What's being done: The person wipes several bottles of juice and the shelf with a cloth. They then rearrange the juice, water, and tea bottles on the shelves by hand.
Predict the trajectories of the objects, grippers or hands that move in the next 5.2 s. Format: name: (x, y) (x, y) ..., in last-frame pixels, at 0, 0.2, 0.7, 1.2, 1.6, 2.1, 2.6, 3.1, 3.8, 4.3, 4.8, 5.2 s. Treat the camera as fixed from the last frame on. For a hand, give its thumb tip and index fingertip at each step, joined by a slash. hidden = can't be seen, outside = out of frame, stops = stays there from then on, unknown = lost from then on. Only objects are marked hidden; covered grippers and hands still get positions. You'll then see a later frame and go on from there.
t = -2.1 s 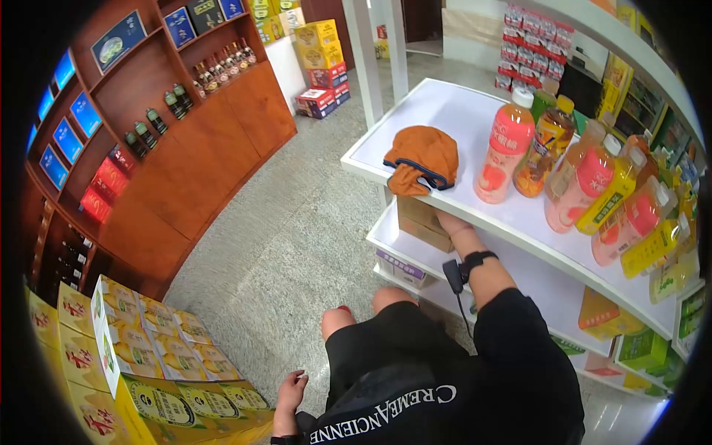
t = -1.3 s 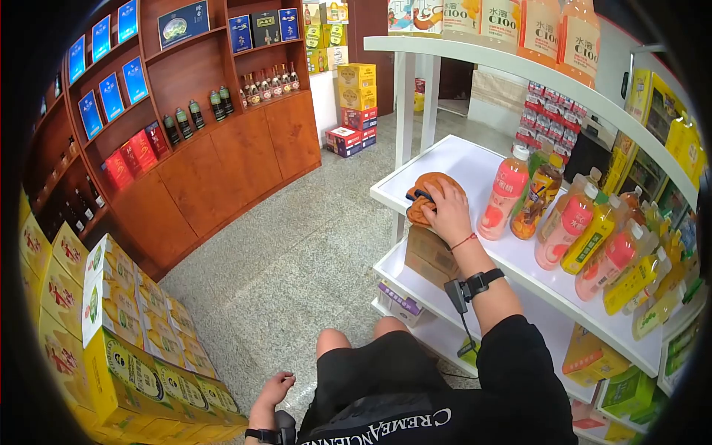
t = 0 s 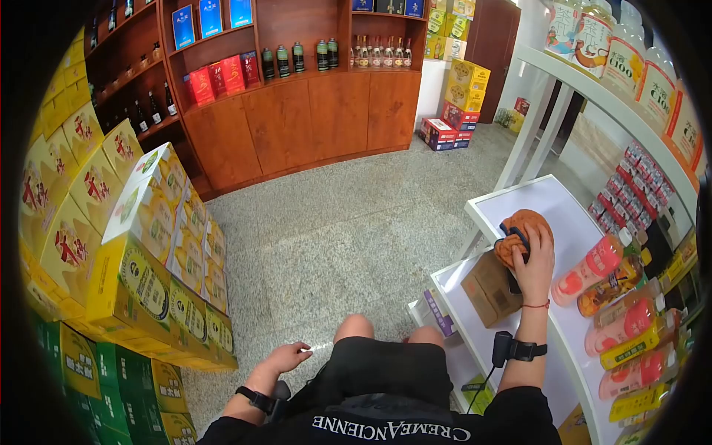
orange cloth with dark trim: (523, 236) (522, 231) (525, 208) (547, 205) (560, 203) (671, 234) hidden hidden hidden hidden hidden hidden
left hand: (312, 354)/(307, 349) (308, 353)/(304, 350) (279, 357)/(279, 364) (321, 287)/(320, 294) (335, 229)/(333, 237) (369, 176)/(375, 183) (527, 122)/(528, 124) unknown
right hand: (519, 250)/(531, 226) (516, 250)/(530, 224) (514, 257)/(529, 233) (534, 250)/(536, 227) (554, 249)/(555, 224) (641, 317)/(655, 278) unknown

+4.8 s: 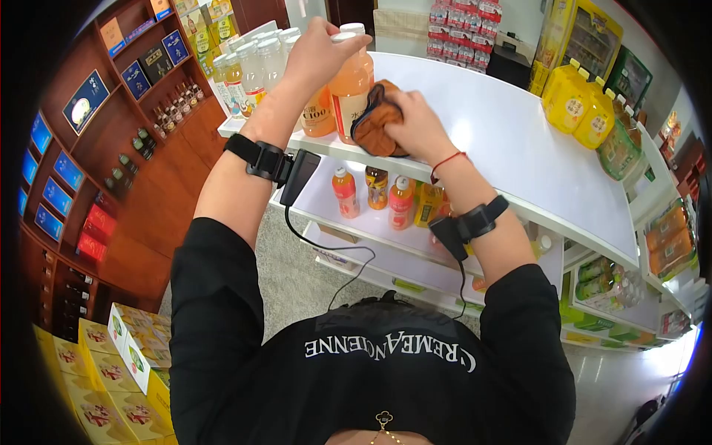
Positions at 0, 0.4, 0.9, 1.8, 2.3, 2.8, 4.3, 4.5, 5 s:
orange cloth with dark trim: (379, 120) (358, 81) (379, 73) (490, 163) (515, 187) (490, 159) (427, 89) (425, 139) (428, 119)
orange C100 juice bottle: (350, 93) (348, 103) (343, 92) (467, 88) (525, 115) (524, 109) stops
orange C100 juice bottle: (363, 56) (363, 56) (363, 56) (363, 56) (363, 56) (363, 56) (408, 101) stops
left hand: (367, 41)/(330, 35) (352, 38)/(348, 32) (361, 47)/(327, 38) (495, 55)/(461, 30) (555, 94)/(532, 66) (404, 29)/(387, 7) (425, 36)/(413, 37) (432, 43)/(403, 38) (429, 40)/(413, 41)
right hand: (391, 122)/(386, 92) (370, 93)/(381, 52) (385, 70)/(396, 45) (514, 166)/(515, 136) (526, 190)/(526, 159) (511, 164)/(513, 132) (443, 97)/(452, 51) (440, 139)/(439, 107) (441, 127)/(447, 87)

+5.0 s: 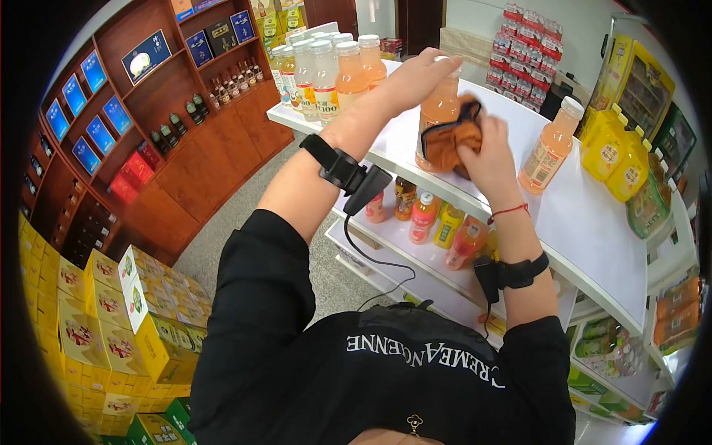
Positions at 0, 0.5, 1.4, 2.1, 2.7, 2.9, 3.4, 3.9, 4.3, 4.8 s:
orange cloth with dark trim: (453, 138) (454, 112) (462, 169) (516, 202) (521, 204) (514, 200) (509, 195) (490, 184) (441, 123) (444, 144)
orange C100 juice bottle: (438, 116) (430, 120) (439, 117) (533, 123) stops
orange C100 juice bottle: (352, 78) (352, 78) (352, 78) (352, 78) (352, 78) (352, 78) (352, 78) (350, 92) (366, 96) (407, 118)
left hand: (458, 62)/(449, 62) (460, 72)/(424, 65) (469, 71)/(442, 60) (561, 90)/(535, 75) (571, 100)/(550, 84) (572, 101)/(549, 86) (518, 69)/(510, 53) (362, 53)/(351, 45) (387, 53)/(370, 40) (451, 67)/(427, 57)
right hand: (464, 147)/(475, 110) (470, 117)/(481, 78) (473, 181)/(473, 148) (525, 215)/(530, 182) (536, 216)/(541, 182) (531, 208)/(533, 177) (529, 210)/(531, 178) (505, 192)/(506, 162) (455, 123)/(456, 93) (454, 139)/(459, 110)

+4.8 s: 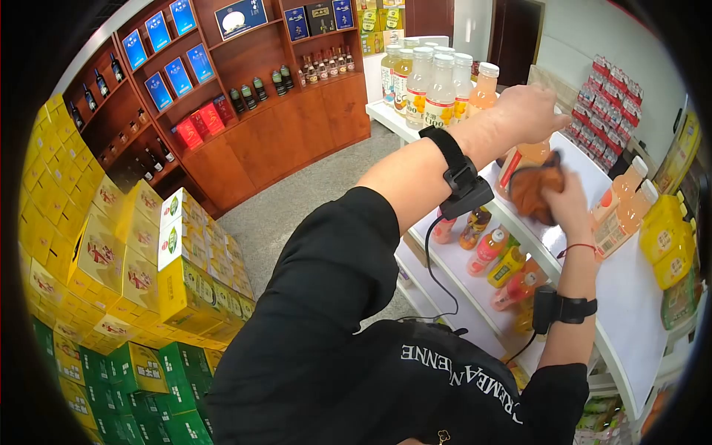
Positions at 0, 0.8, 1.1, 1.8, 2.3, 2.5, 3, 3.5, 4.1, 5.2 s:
orange cloth with dark trim: (535, 191) (534, 198) (545, 170) (527, 210) (544, 203) (552, 227) (574, 253) (578, 263) (574, 249) (582, 221)
orange C100 juice bottle: (521, 161) (520, 162) (522, 172) (532, 163) (550, 171) (559, 174) (612, 182) (617, 185) (606, 181) (606, 173)
orange C100 juice bottle: (482, 95) (482, 95) (482, 95) (482, 95) (482, 95) (482, 95) (482, 95) (482, 95) (482, 95) (533, 140)
left hand: (565, 125)/(544, 106) (562, 125)/(527, 96) (570, 129)/(548, 107) (564, 120)/(544, 101) (571, 130)/(547, 107) (576, 133)/(549, 113) (625, 152)/(600, 130) (636, 156)/(610, 136) (626, 156)/(609, 134) (536, 99)/(520, 77)
right hand: (546, 190)/(555, 164) (547, 194)/(551, 168) (556, 175)/(572, 140) (538, 210)/(546, 184) (557, 210)/(565, 181) (562, 231)/(569, 204) (583, 266)/(593, 240) (582, 276)/(594, 247) (583, 261)/(596, 234) (593, 223)/(606, 202)

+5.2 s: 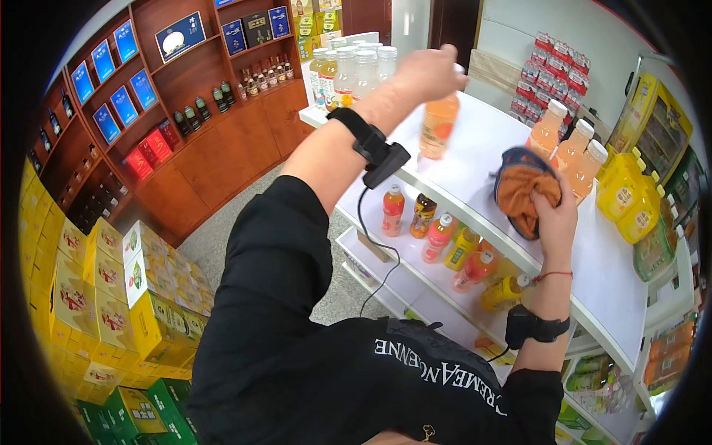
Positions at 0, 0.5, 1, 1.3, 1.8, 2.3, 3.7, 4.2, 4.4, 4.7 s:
orange cloth with dark trim: (526, 191) (494, 199) (499, 191) (520, 163) (503, 189) (495, 206) (519, 170) (496, 215) (501, 222) (505, 218)
orange C100 juice bottle: (439, 118) (484, 152) (491, 150) (484, 160) (484, 158) (485, 157) (487, 164) (512, 157) (532, 134) (584, 152)
left hand: (461, 79)/(444, 60) (521, 115)/(494, 93) (523, 116)/(502, 95) (526, 120)/(496, 90) (529, 127)/(494, 93) (524, 123)/(503, 100) (524, 125)/(494, 99) (523, 112)/(495, 95) (538, 85)/(509, 68) (573, 96)/(545, 73)
right hand: (538, 192)/(550, 169) (506, 193)/(513, 165) (510, 187)/(518, 153) (526, 167)/(538, 129) (517, 185)/(522, 151) (507, 200)/(509, 167) (525, 175)/(536, 142) (508, 216)/(516, 185) (511, 225)/(516, 195) (512, 233)/(515, 201)

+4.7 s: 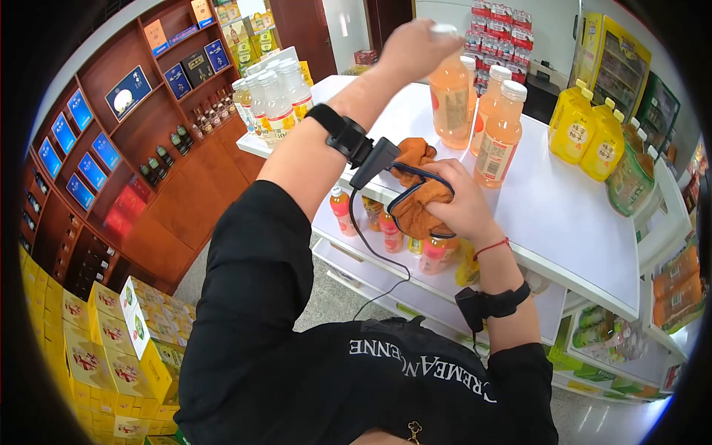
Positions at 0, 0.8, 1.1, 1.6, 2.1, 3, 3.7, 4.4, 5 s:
orange cloth with dark trim: (421, 191) (416, 185) (417, 185) (427, 179) (400, 170) (407, 125) (399, 117) (390, 136) (391, 120)
orange C100 juice bottle: (451, 92) (404, 101) stops
cloudy white C100 bottle: (277, 108) (277, 108) (280, 117) (324, 113) (374, 127) (367, 138) stops
left hand: (461, 42)/(431, 32) (366, 47)/(354, 37) (285, 75)/(266, 75) (331, 68)/(314, 63) (391, 82)/(377, 73) (397, 83)/(366, 77) (392, 82)/(364, 74) (393, 83)/(375, 75) (397, 86)/(372, 75)
right hand: (432, 204)/(427, 171) (435, 201)/(430, 166) (434, 201)/(430, 166) (443, 188)/(444, 155) (409, 157)/(415, 120) (409, 119)/(416, 85) (398, 122)/(408, 84) (401, 139)/(407, 95) (400, 119)/(408, 77)

